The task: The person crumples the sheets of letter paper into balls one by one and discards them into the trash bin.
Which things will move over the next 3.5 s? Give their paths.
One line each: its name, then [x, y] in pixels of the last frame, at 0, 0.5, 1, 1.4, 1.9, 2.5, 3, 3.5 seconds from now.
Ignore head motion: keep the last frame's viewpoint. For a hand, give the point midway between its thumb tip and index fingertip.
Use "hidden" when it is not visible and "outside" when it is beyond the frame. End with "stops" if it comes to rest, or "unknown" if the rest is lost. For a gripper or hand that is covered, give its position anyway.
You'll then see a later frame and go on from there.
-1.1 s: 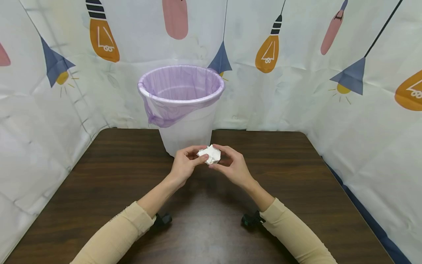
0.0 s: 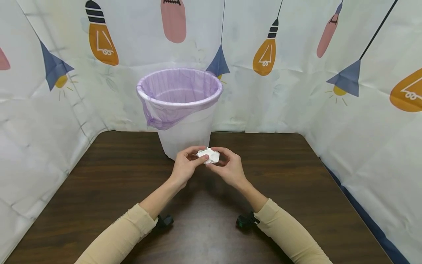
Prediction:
crumpled white paper: [209, 155] [209, 154] [220, 148] [224, 141] [230, 126] [229, 99] [213, 88] hidden
left hand: [201, 153] [199, 151] [182, 142] [155, 118] [131, 92] stops
right hand: [202, 159] [204, 156] [215, 150] [220, 143] [226, 128] [224, 100] [209, 88] unknown

